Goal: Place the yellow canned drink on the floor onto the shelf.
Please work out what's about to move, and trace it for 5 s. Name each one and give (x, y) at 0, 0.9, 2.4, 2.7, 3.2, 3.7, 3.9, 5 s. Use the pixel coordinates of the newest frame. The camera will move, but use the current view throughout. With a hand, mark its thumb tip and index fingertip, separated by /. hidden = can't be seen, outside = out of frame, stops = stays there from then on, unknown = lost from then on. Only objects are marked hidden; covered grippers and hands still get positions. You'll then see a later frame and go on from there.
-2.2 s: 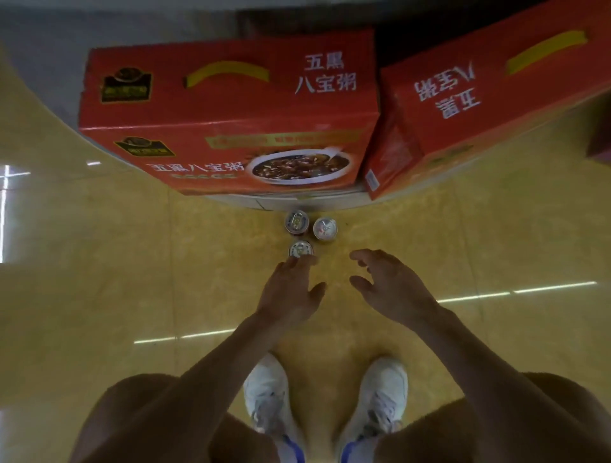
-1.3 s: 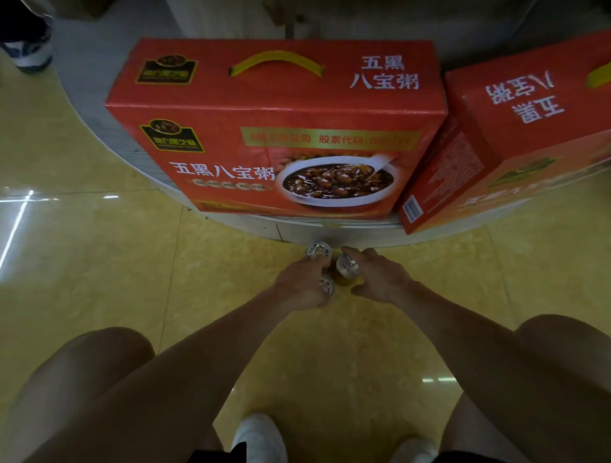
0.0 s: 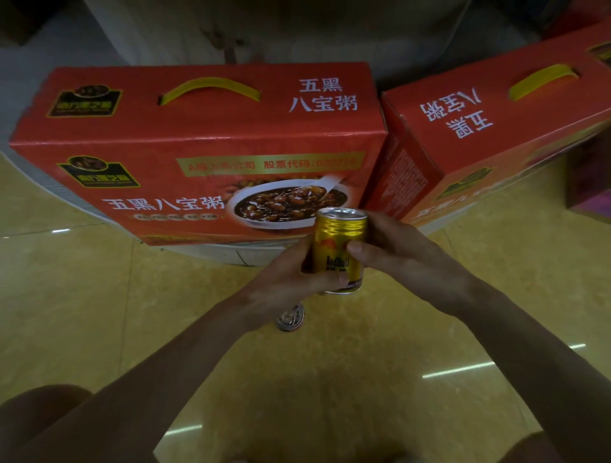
yellow Red Bull can: (340, 250) (344, 305) hidden hidden hidden hidden hidden hidden
left hand: (350, 276)/(347, 236) (392, 349)/(348, 325) unknown
right hand: (346, 244)/(337, 220) (352, 287)/(335, 281) unknown

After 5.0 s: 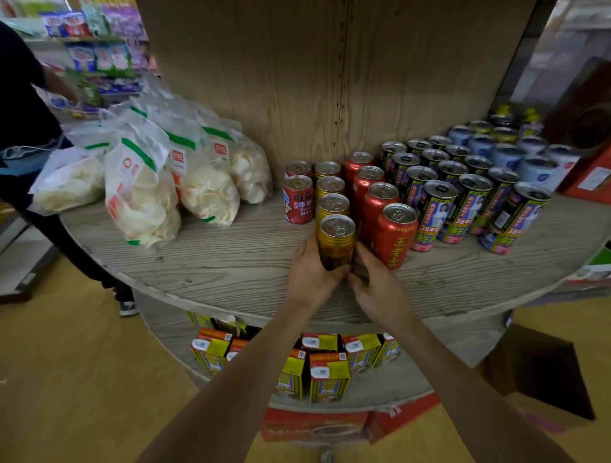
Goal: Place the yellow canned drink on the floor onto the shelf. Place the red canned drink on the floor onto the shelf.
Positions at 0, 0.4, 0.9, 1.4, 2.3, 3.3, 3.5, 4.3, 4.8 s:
small red milk can: outside outside outside outside outside outside outside (337, 461) outside
left hand: (349, 266)/(323, 229) (332, 311)/(324, 275) (337, 413)/(333, 402) outside outside outside outside/(333, 456) outside/(334, 452) outside/(344, 462)
right hand: (348, 274)/(349, 234) (358, 303)/(355, 278) (359, 413)/(361, 416) outside outside outside outside/(333, 459) (339, 455)/(336, 445) (340, 452)/(335, 446)

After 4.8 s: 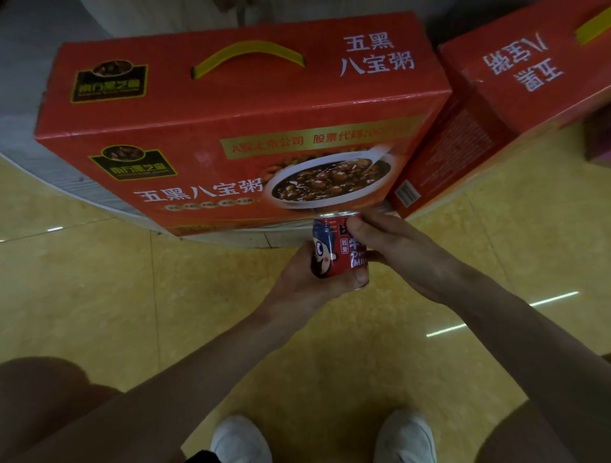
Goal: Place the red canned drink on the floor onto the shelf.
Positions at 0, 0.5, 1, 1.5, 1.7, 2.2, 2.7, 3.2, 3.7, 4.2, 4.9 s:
left hand: (367, 275)/(358, 243) (371, 274)/(371, 237) (544, 410)/(406, 297) unknown
right hand: (349, 220)/(331, 214) (364, 208)/(340, 217) (495, 233)/(437, 231) unknown

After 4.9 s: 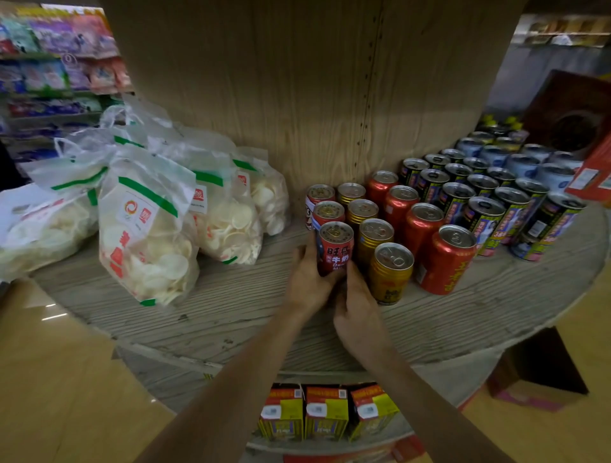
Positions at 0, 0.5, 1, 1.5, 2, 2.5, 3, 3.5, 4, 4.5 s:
left hand: (344, 267)/(317, 230) (348, 266)/(323, 237) (349, 262)/(322, 242) (349, 266)/(321, 247) (345, 314)/(331, 284) (415, 456)/(403, 431) outside outside outside outside
right hand: (337, 295)/(349, 257) (340, 298)/(349, 260) (342, 299)/(349, 261) (343, 302)/(348, 265) (362, 338)/(352, 308) (419, 448)/(400, 429) outside outside outside outside

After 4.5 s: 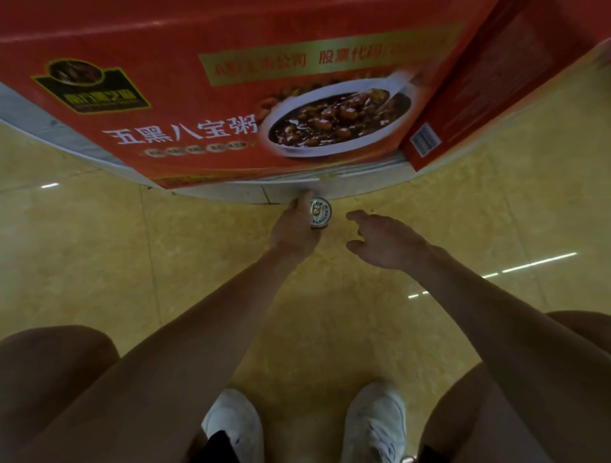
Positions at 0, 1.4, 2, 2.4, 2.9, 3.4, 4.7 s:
small red milk can: (319, 214) (334, 193) hidden hidden hidden hidden hidden
left hand: (328, 227)/(314, 196) (334, 186)/(336, 160) (315, 285)/(313, 233) unknown
right hand: (347, 242)/(350, 209) (330, 206)/(323, 178) (297, 333)/(307, 262) unknown

